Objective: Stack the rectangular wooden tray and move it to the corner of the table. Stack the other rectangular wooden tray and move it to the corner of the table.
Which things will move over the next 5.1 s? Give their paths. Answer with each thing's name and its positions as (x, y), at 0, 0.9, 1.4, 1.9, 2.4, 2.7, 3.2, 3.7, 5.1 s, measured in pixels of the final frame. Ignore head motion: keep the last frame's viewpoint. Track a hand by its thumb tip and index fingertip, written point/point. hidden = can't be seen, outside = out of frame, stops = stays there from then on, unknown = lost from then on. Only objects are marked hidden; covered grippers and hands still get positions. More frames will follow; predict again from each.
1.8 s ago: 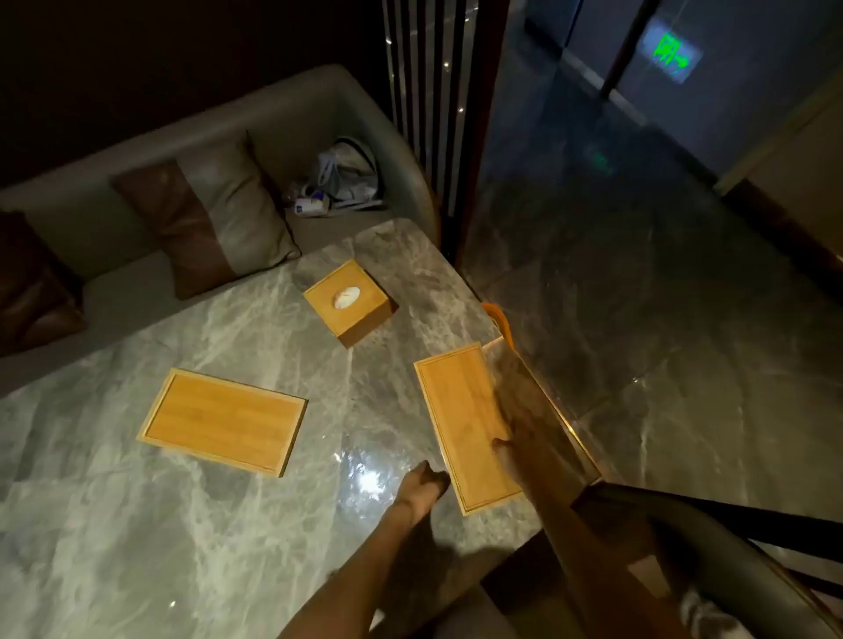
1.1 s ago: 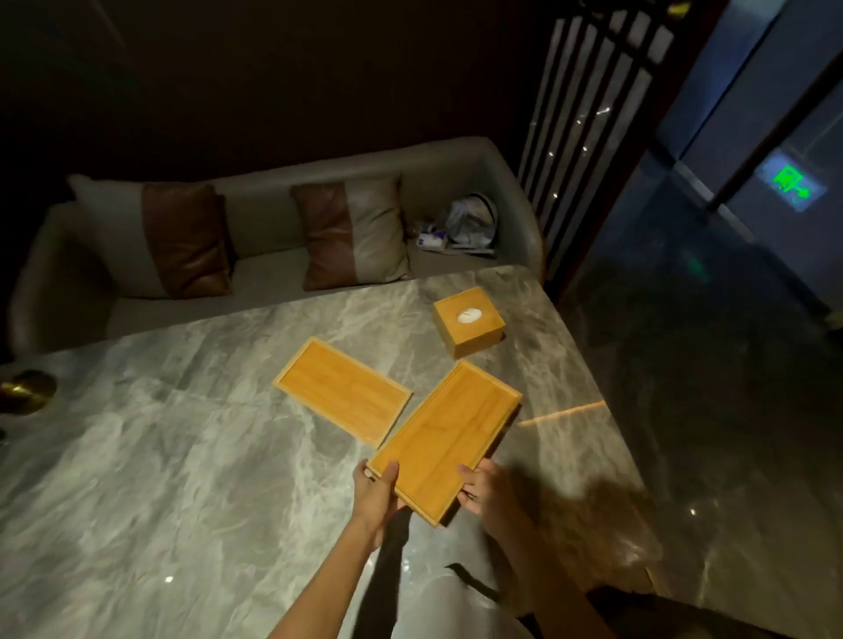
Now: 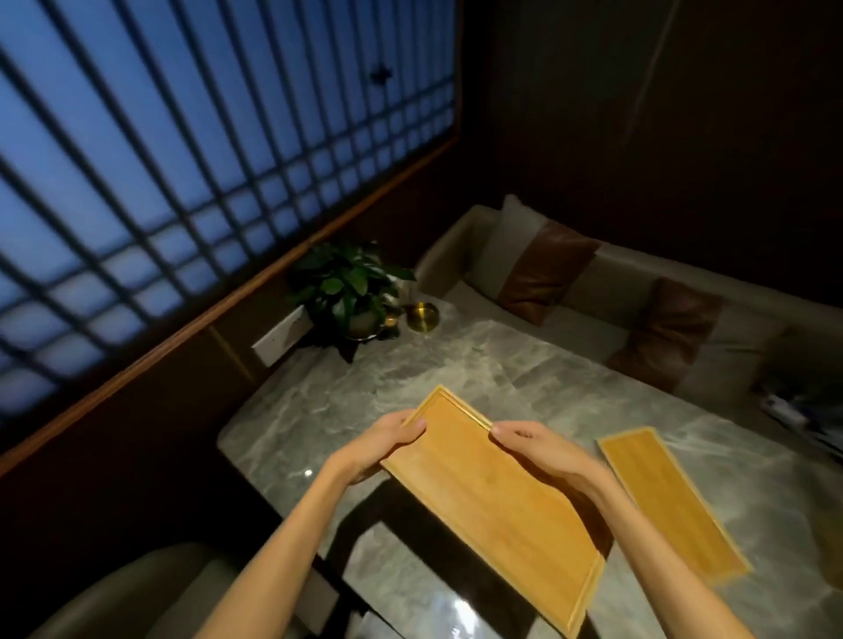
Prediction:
rectangular wooden tray: (498, 507) (327, 409) (320, 401) (299, 375) stops
rectangular wooden tray: (673, 505) (673, 505) (673, 505) (673, 505) (673, 505) (673, 505) (673, 505) (673, 505) (480, 422)
left hand: (432, 421)/(442, 429) (275, 432)/(275, 445) (266, 427)/(266, 438) (259, 383)/(261, 395) (312, 367)/(313, 374) (401, 397)/(413, 392) (505, 459)/(509, 465) (636, 525)/(657, 526) (435, 445)/(438, 444)
right hand: (489, 428)/(484, 453) (352, 391)/(359, 399) (340, 394)/(342, 394) (316, 363)/(322, 366) (367, 366)/(368, 368) (419, 448)/(448, 446) (595, 587)/(609, 593) (748, 533)/(759, 530) (581, 494)/(576, 499)

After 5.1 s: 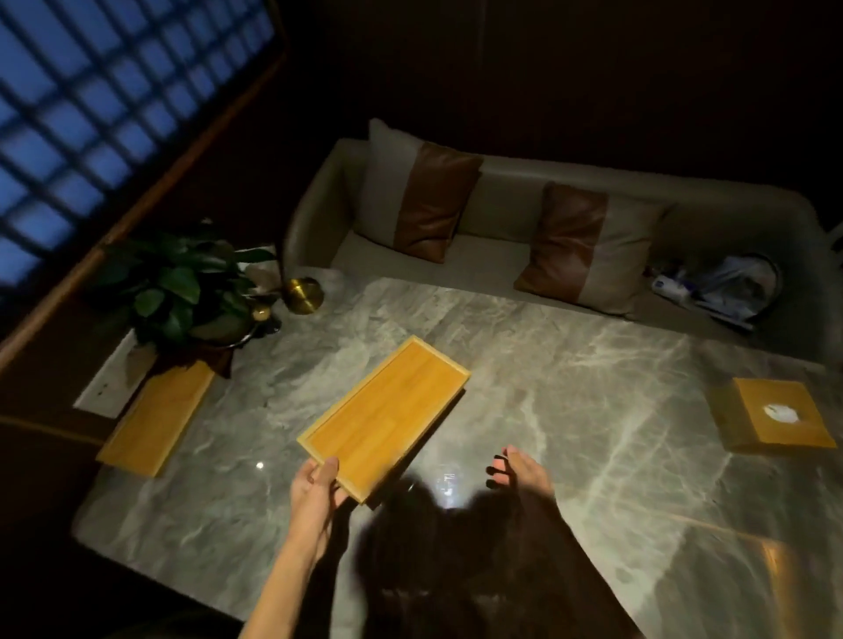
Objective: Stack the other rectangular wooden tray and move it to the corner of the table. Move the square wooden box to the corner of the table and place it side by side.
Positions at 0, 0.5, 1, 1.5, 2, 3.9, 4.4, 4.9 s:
rectangular wooden tray: (383, 416) (211, 452) (257, 458) (247, 438) (236, 423) (236, 412) stops
left hand: (336, 463)/(341, 459) (126, 522)/(122, 499) (181, 509)/(186, 517) (168, 480)/(168, 500) (166, 466)/(164, 481) (564, 483)/(571, 485) (701, 469)/(698, 476) (763, 424)/(750, 425)
right hand: (505, 458)/(502, 467) (251, 418)/(256, 413) (293, 422)/(312, 409) (276, 396)/(297, 386) (267, 383)/(280, 373) (743, 626)/(716, 619) outside outside

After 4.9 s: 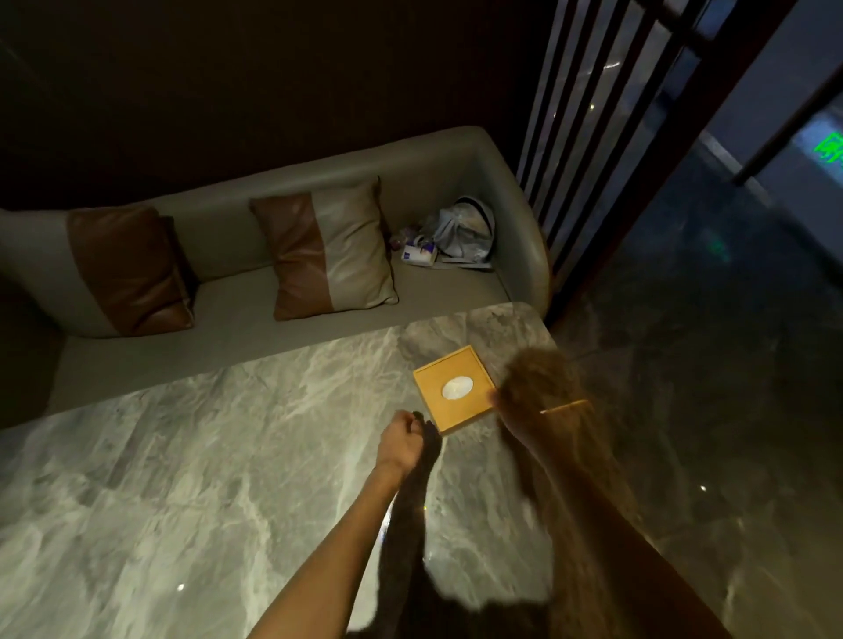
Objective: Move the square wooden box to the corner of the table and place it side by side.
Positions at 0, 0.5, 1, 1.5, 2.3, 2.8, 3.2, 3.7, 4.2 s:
square wooden tissue box: (456, 389) (448, 441) outside outside outside outside outside outside outside
left hand: (418, 423)/(418, 421) (435, 449)/(421, 437) outside outside outside outside outside outside outside
right hand: (487, 395)/(504, 383) (463, 433)/(490, 432) outside outside outside outside outside outside outside

